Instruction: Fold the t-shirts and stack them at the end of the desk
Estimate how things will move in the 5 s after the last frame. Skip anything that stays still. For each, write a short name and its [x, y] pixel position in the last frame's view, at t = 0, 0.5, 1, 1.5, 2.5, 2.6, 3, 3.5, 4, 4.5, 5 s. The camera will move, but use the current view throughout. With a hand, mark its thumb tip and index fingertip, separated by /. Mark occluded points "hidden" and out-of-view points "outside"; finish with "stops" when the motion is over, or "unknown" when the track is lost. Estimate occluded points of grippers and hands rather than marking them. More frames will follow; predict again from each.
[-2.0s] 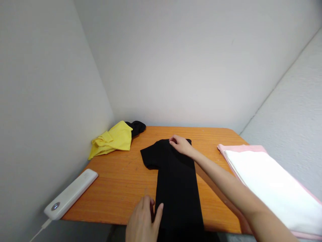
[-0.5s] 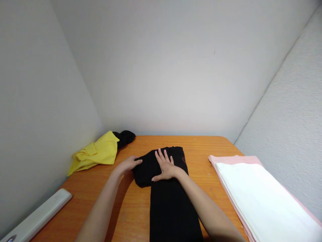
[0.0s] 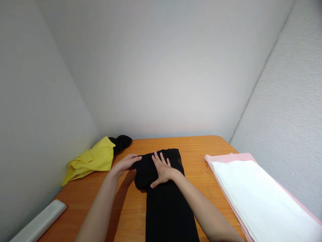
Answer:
black t-shirt: [167, 195] [168, 197] [167, 198] [169, 203] [167, 204] [167, 203] [169, 201] [171, 205] [164, 207] [165, 210] [169, 217]
left hand: [144, 158]/[142, 162] [164, 155]/[161, 160] [160, 165]/[163, 168] [165, 188]/[167, 172] [150, 192]/[153, 194] [153, 195]/[158, 190] [168, 214]/[165, 190] [167, 214]/[165, 191] [144, 197]/[146, 187] [143, 202]/[151, 190] outside
right hand: [153, 190]/[152, 156] [162, 185]/[152, 163] [153, 218]/[151, 193] outside/[153, 221] [171, 162]/[171, 162] [171, 161]/[171, 161] [158, 179]/[156, 166] [159, 180]/[157, 165] [173, 240]/[166, 200] outside/[170, 211] outside

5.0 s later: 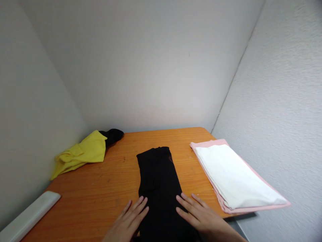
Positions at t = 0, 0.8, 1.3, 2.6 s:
black t-shirt: [160, 190] [163, 200] [160, 185] [234, 169]
left hand: [130, 234]/[150, 210] [143, 217]/[146, 218] [145, 182]/[142, 188] [216, 158]/[212, 158]
right hand: [197, 230]/[176, 210] [185, 202]/[182, 209] [176, 180]/[179, 187] [252, 163]/[258, 168]

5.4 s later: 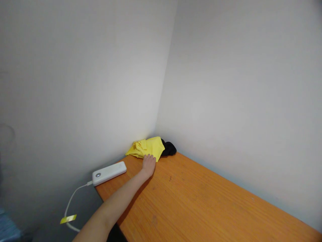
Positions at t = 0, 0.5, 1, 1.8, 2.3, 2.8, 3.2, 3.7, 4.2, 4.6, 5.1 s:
yellow t-shirt: [147, 148] [173, 195] outside outside outside outside outside outside outside hidden outside
crumpled black garment: [169, 149] [169, 149] [169, 149] [169, 149] [169, 149] [169, 149] [168, 155] [182, 161] stops
left hand: [153, 161]/[154, 162] outside outside [165, 199]/[160, 204] outside [153, 213]/[145, 222] [177, 177]/[178, 174] [177, 172]/[172, 171] [181, 181]/[177, 182] [168, 164]/[163, 161] [185, 173]/[185, 168]

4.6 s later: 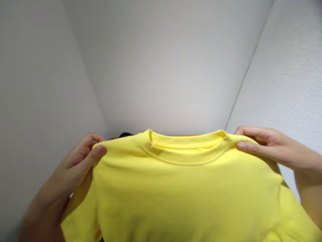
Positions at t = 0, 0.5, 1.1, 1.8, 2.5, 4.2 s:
yellow t-shirt: [186, 195] [161, 184] [162, 178] [158, 181] [165, 184] [173, 185]
crumpled black garment: [124, 135] [124, 135] [124, 135] [110, 146] [110, 149] [110, 149]
left hand: [106, 147]/[106, 148] [144, 149]/[144, 145] [148, 152]/[146, 147] [121, 150]/[120, 147] [149, 177]/[146, 166] unknown
right hand: [235, 146]/[233, 152] [174, 146]/[175, 142] [172, 149]/[174, 144] [176, 189]/[177, 190] [215, 205]/[218, 210] [194, 132]/[193, 132]

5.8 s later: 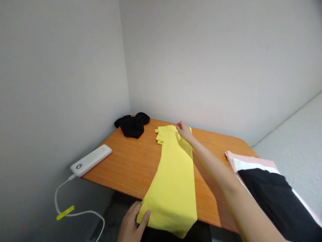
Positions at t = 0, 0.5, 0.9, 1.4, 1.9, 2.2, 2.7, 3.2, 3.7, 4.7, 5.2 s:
yellow t-shirt: [174, 182] [177, 179] [181, 181] [181, 169] [180, 157] [179, 158] [181, 159] [181, 156] [180, 155] [180, 157] [183, 154]
right hand: [177, 127]/[176, 125] [182, 140]/[184, 135] [186, 140]/[187, 134] [181, 139]/[185, 133] [181, 139]/[184, 133] [181, 139]/[184, 133] [182, 138]/[183, 134] [172, 136]/[171, 136] [172, 140]/[174, 126] [169, 140]/[173, 132] [172, 163]/[170, 150]

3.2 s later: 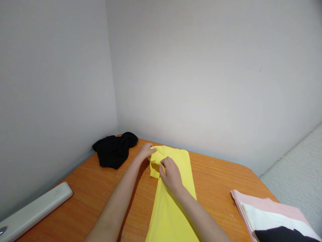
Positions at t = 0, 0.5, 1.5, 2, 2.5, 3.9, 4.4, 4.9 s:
yellow t-shirt: [172, 198] [172, 195] [172, 198] [175, 196] [174, 204] [174, 215] outside outside
left hand: [155, 150]/[153, 151] [154, 155]/[151, 154] [168, 149]/[166, 151] [165, 168]/[170, 163] [166, 167]/[169, 164] [174, 165]/[173, 156] [163, 178]/[166, 173] [159, 219]/[163, 197]
right hand: [160, 167]/[159, 168] [161, 171]/[165, 151] [158, 172]/[164, 159] [156, 219]/[157, 191] [165, 177]/[162, 174] outside/[140, 240] outside outside

